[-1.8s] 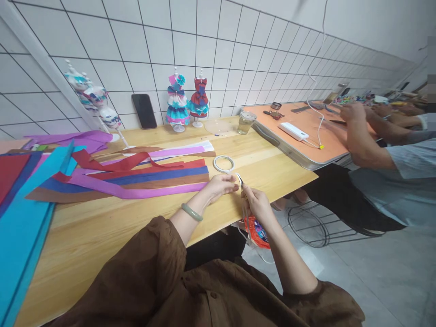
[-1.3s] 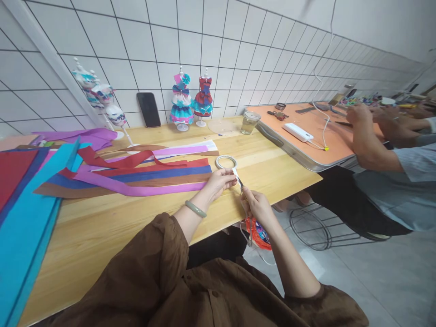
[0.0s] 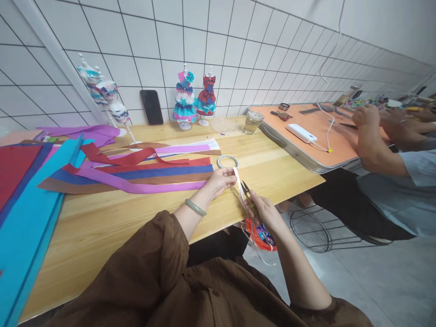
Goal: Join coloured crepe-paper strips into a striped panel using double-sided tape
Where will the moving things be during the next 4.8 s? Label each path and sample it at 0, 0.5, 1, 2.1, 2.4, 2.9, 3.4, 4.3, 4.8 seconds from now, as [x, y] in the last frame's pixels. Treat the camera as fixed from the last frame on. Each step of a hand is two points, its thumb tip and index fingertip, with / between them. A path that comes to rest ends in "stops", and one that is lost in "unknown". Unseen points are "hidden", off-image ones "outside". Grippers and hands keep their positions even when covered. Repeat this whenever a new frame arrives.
yellow and black thread snips: [247, 193] [245, 189] [244, 187] [243, 184] [242, 183] [242, 182] [244, 184] [264, 179] [270, 187]
split white tape strip: [240, 188] [240, 185] [241, 185] [240, 185] [240, 185] [240, 184] [242, 186] [244, 201] [246, 207]
right hand: [251, 192]/[246, 205] [248, 186]/[242, 199] [248, 183]/[241, 195] [244, 181]/[241, 194] [243, 181]/[241, 194] [243, 180]/[241, 194] [245, 182]/[243, 197] [265, 182]/[268, 186] [265, 193]/[260, 193]

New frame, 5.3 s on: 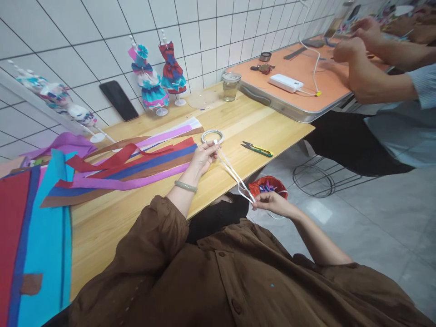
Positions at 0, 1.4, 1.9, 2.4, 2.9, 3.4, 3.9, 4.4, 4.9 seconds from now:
roll of double-sided tape: [212, 137] [212, 137] [212, 137] [212, 137] [209, 141] [229, 116] [257, 62] [333, 2] outside
split white tape strip: [237, 179] [247, 184] [239, 187] [228, 181] [223, 178] [226, 168] [239, 156] [264, 136] [286, 112]
left hand: [220, 147]/[218, 142] [219, 141]/[217, 137] [219, 144]/[215, 140] [214, 149]/[215, 149] [205, 151]/[212, 154] [211, 149]/[221, 150] [228, 148]/[241, 150] [224, 143]/[234, 141] [277, 177]/[276, 166]
right hand: [254, 206]/[254, 208] [278, 224]/[264, 215] [260, 220]/[256, 209] [266, 177]/[262, 180] [215, 151]/[214, 149] [225, 127]/[226, 128] [247, 93]/[244, 95] [307, 56]/[297, 60] outside

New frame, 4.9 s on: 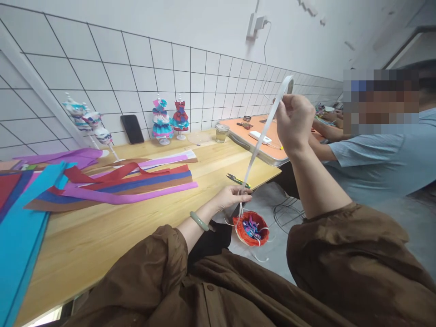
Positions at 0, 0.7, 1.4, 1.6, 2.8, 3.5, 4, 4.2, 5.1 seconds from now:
roll of double-sided tape: [286, 90] [301, 96] [303, 103] [292, 115] hidden [241, 159] stops
split white tape strip: [255, 154] [262, 154] [255, 156] [247, 161] [201, 180] [199, 201] [205, 190] [202, 192] [207, 192]
left hand: [251, 198]/[252, 191] [239, 204]/[242, 203] [222, 206]/[219, 205] [212, 210]/[207, 210] [181, 204]/[171, 201] [184, 215]/[176, 207] [180, 215]/[171, 208] [180, 217]/[171, 211] [182, 222]/[172, 216]
right hand: [281, 103]/[276, 101] [294, 102]/[293, 102] [297, 110]/[295, 111] [282, 123]/[280, 123] unknown

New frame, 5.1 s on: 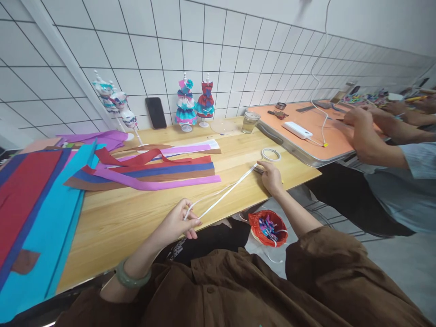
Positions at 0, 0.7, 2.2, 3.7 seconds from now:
split white tape strip: [230, 190] [225, 195] [224, 196] [227, 194]
left hand: [203, 220]/[193, 211] [204, 222]/[192, 212] [179, 219]/[177, 220] [174, 214]/[172, 220]
right hand: [265, 173]/[255, 163] [255, 185]/[243, 176] [184, 208]/[182, 208] [184, 205]/[178, 200]

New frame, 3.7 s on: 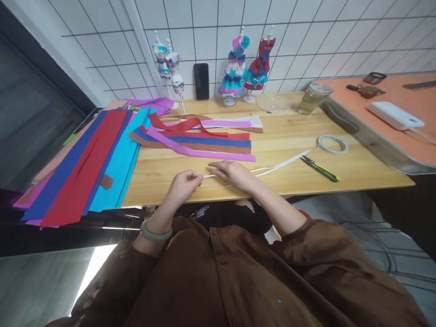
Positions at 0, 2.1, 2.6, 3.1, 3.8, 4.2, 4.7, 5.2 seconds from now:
split white tape strip: [262, 172] [253, 169] stops
pink crepe-paper strip: [196, 153] [196, 153] [196, 153] [196, 153] [199, 139] [207, 125] [207, 135] [207, 135]

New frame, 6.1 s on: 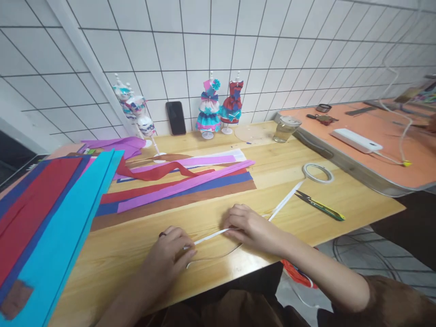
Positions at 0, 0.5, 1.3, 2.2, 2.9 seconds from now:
yellow and black thread snips: [320, 206] [320, 206] [320, 206] [308, 198] [316, 199]
split white tape strip: [219, 233] [227, 230] [231, 235] [259, 218] [262, 202]
left hand: [194, 248]/[195, 253] [200, 249]/[200, 236] [203, 243]/[199, 253] [202, 232]/[191, 251] [198, 215]/[192, 233]
right hand: [226, 235]/[224, 233] [236, 233]/[233, 233] [243, 235]/[240, 235] [301, 200]/[297, 192] [324, 201]/[320, 200]

